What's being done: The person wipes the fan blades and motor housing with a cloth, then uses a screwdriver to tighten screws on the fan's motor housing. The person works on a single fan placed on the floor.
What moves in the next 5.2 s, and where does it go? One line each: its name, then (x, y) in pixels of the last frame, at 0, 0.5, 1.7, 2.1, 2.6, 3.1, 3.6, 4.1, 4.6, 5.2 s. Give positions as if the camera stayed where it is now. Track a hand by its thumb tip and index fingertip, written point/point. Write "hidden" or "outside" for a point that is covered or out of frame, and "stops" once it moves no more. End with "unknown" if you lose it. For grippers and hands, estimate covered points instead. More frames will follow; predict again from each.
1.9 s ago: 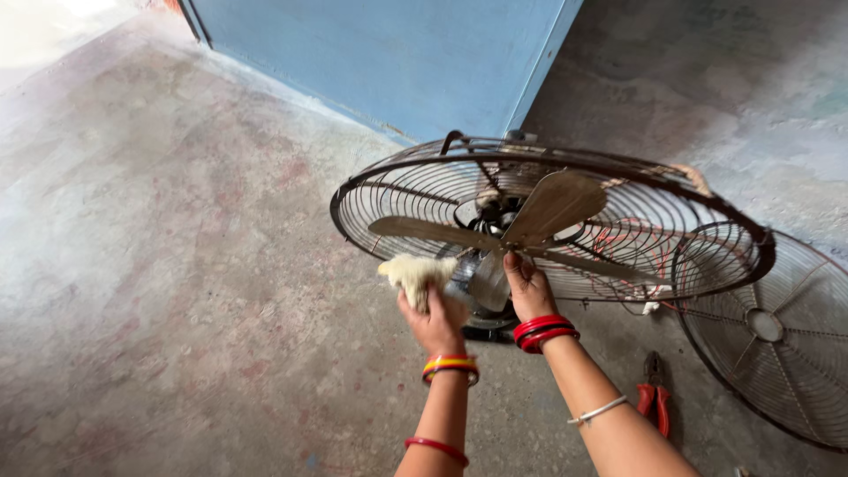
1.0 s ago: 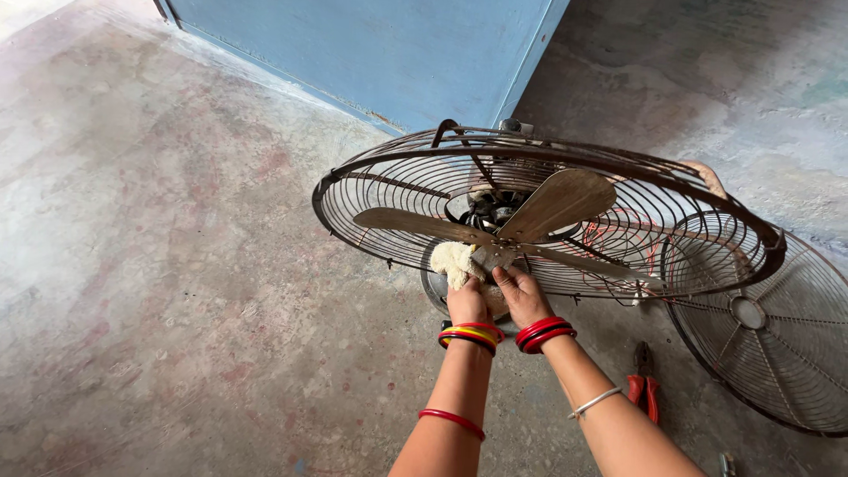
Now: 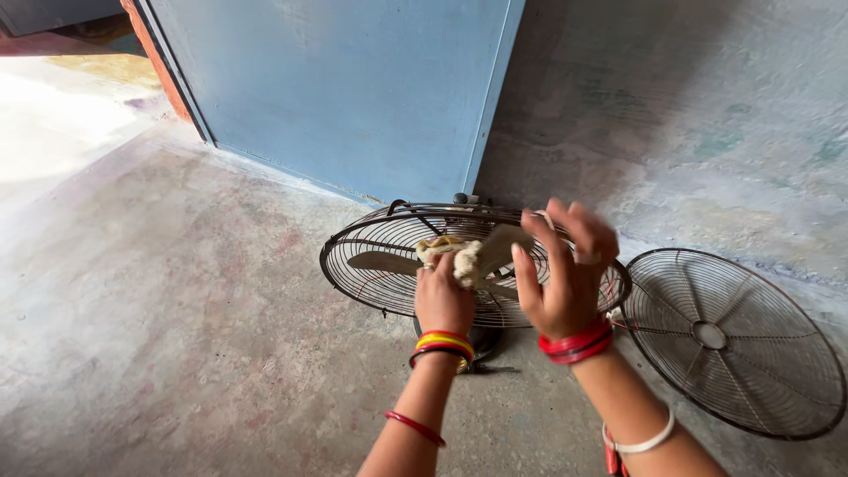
black metal table fan: (470, 265) (475, 269) (474, 268) (478, 274) (474, 268) (466, 280) (455, 266) (453, 266) (471, 270) (466, 265)
pale yellow cloth: (450, 257) (441, 264) (442, 260) (479, 234) (448, 218) (379, 244) (488, 253) (455, 251) (403, 263) (425, 233)
left hand: (467, 272)/(456, 253) (469, 283)/(441, 256) (453, 276)/(443, 245) (478, 239)/(480, 201) (440, 220)/(444, 193) (390, 254)/(342, 240) (499, 253)/(466, 230) (472, 248)/(443, 239) (425, 262)/(397, 259) (449, 236)/(422, 225)
right hand: (523, 249)/(531, 225) (531, 225)/(524, 208) (532, 231)/(516, 207) (532, 235)/(517, 214) (529, 239)/(514, 211) (469, 218)/(486, 180) (449, 231)/(465, 210) (445, 230)/(463, 211) (453, 229)/(470, 208) (538, 233)/(543, 222)

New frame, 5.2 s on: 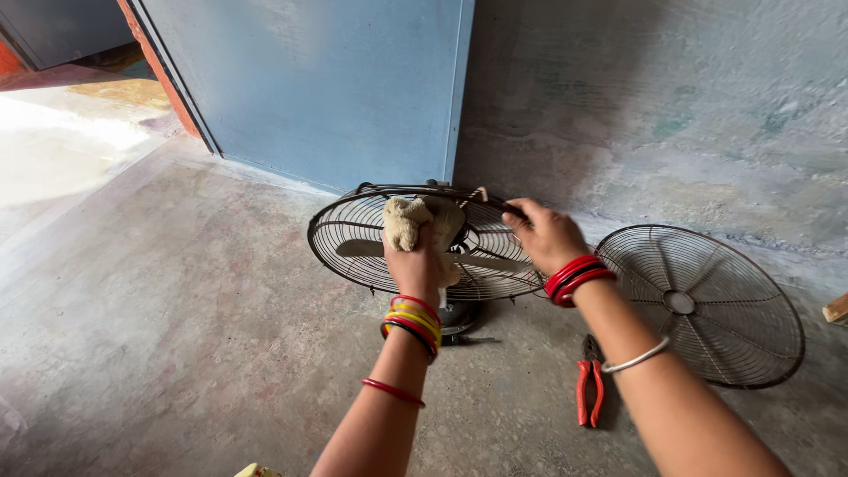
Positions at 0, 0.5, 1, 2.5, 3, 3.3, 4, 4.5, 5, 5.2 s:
black metal table fan: (444, 246) (444, 237) (459, 244) (458, 241) (457, 236) (453, 237) (454, 238) (458, 244) (449, 239) (450, 229)
pale yellow cloth: (408, 221) (411, 207) (385, 196) (462, 258) (461, 244) (468, 217) (459, 223) (502, 241) (489, 202) (465, 177)
left hand: (428, 222)/(406, 215) (423, 217)/(424, 201) (404, 200)/(410, 199) (426, 234)/(414, 208) (431, 239)/(424, 210) (430, 240)/(422, 213) (430, 240)/(423, 217) (440, 226)/(404, 178) (483, 237)/(455, 205) (475, 237)/(458, 192)
right hand: (501, 214)/(510, 207) (442, 268)/(476, 256) (430, 277)/(441, 250) (465, 273)/(462, 256) (456, 256)/(451, 226) (471, 230)/(466, 207) (464, 247)/(457, 222) (515, 250)/(510, 222) (486, 224)/(486, 208) (474, 196)/(466, 186)

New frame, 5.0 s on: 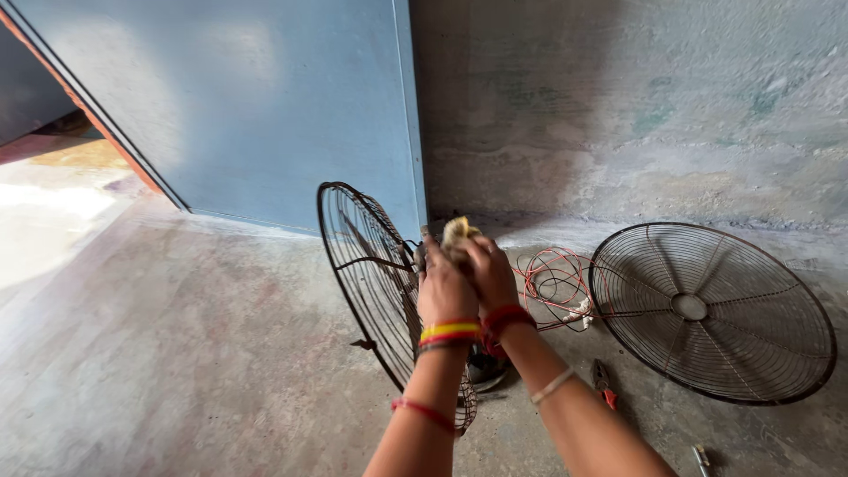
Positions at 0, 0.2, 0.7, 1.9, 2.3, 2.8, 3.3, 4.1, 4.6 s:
black metal table fan: (417, 285) (415, 277) (415, 271) stops
pale yellow cloth: (457, 236) (431, 206) (449, 244) (462, 251) (484, 262) (490, 268) (440, 269) (472, 293) (469, 312)
left hand: (456, 277)/(420, 245) (445, 280)/(418, 233) (427, 288)/(416, 237) (436, 282)/(411, 242) (429, 284)/(410, 242) (430, 285)/(410, 243) (436, 290)/(412, 246) (420, 292)/(413, 248) (421, 292)/(413, 247)
right hand: (458, 260)/(455, 243) (442, 229)/(432, 219) (442, 257)/(438, 229) (467, 256)/(467, 228) (489, 244)/(491, 234) (494, 252)/(503, 244) (456, 305)/(441, 278) (489, 318)/(483, 296) (479, 318)/(481, 300)

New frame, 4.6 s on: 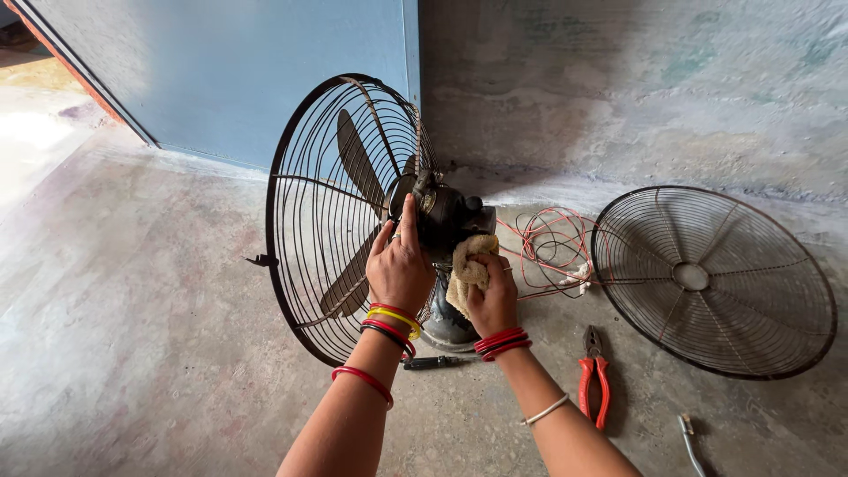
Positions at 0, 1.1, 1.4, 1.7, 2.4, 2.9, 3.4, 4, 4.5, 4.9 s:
pale yellow cloth: (470, 269) (496, 351) (491, 364) stops
black-handled screwdriver: (439, 362) (446, 390) (447, 394) (466, 364) (540, 303) (533, 307) (517, 284) (520, 290) (508, 278) (509, 275)
left hand: (412, 243)/(405, 191) (445, 295)/(435, 243) (443, 294)/(434, 243) (442, 297)/(432, 244) (460, 277)/(475, 280) (466, 246)/(485, 255) (500, 268)/(511, 269) (515, 281)/(527, 281) (448, 235)/(410, 209) (434, 202)/(413, 174)
right hand: (473, 274)/(477, 255) (461, 377)/(448, 350) (462, 386)/(458, 376) (469, 369)/(472, 358) (515, 305)/(517, 292) (531, 314)/(534, 288) (516, 306)/(530, 286) (533, 289)/(519, 302) (508, 276)/(509, 283) (506, 276)/(512, 272)

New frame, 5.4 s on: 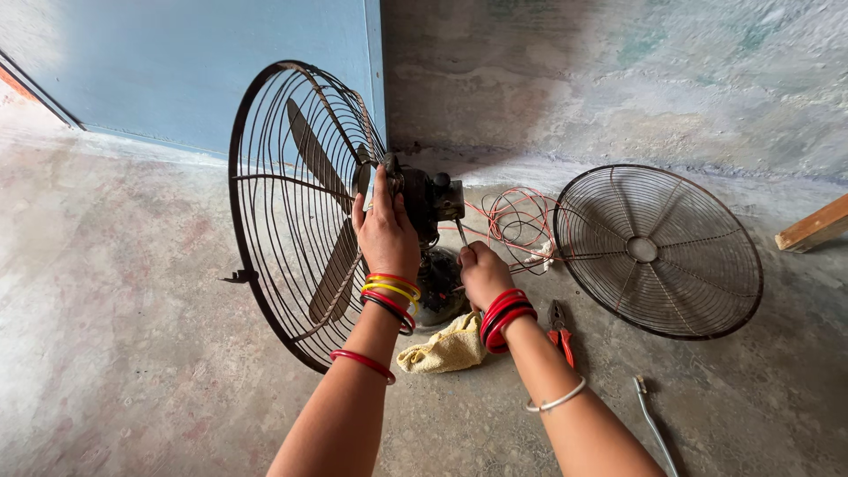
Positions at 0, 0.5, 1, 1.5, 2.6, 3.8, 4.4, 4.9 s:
black-handled screwdriver: (468, 252) (465, 261) (474, 249) (536, 188) (470, 141) (486, 143) (435, 153) (446, 137)
left hand: (395, 196)/(379, 164) (397, 198)/(380, 164) (396, 196)/(381, 163) (397, 196)/(380, 162) (397, 194)/(382, 162) (401, 198)/(378, 157) (446, 191)/(442, 192) (431, 207)/(423, 179)
right hand: (465, 248)/(462, 261) (461, 258)/(454, 265) (470, 247)/(466, 252) (487, 195)/(480, 193) (455, 190)/(465, 189) (456, 192)/(467, 192) (421, 149)/(405, 99) (438, 160)/(437, 145)

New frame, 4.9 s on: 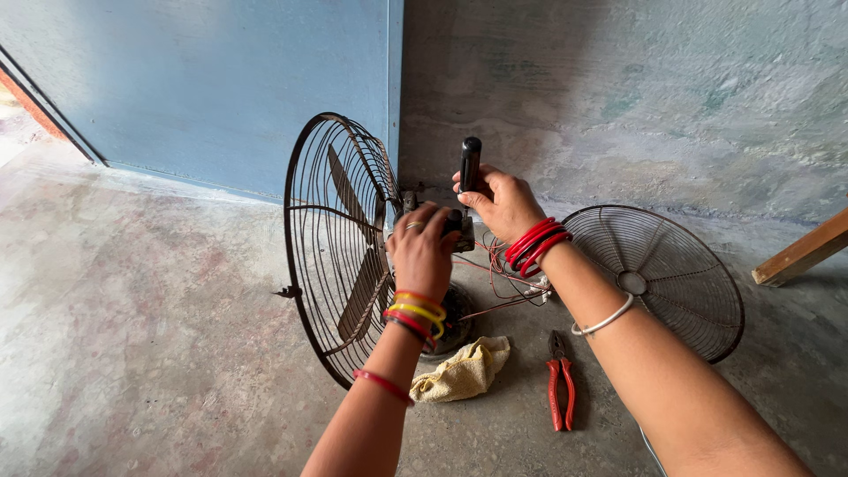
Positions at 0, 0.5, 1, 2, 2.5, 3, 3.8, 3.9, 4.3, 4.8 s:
black-handled screwdriver: (469, 175) (468, 181) (459, 185) (451, 185) (454, 178) (453, 180) (463, 169) (456, 174) (462, 175) (451, 181)
left hand: (454, 235)/(447, 210) (447, 267)/(430, 228) (437, 221)/(438, 200) (431, 237)/(444, 213) (432, 238)/(447, 221) stops
right hand: (462, 194)/(461, 181) (461, 201)/(457, 188) (454, 205)/(453, 190) (450, 204)/(446, 192) (446, 200)/(459, 186) (450, 204)/(456, 187) (455, 196)/(474, 184) (454, 199)/(471, 176) (457, 203)/(455, 182) (450, 207)/(454, 188)

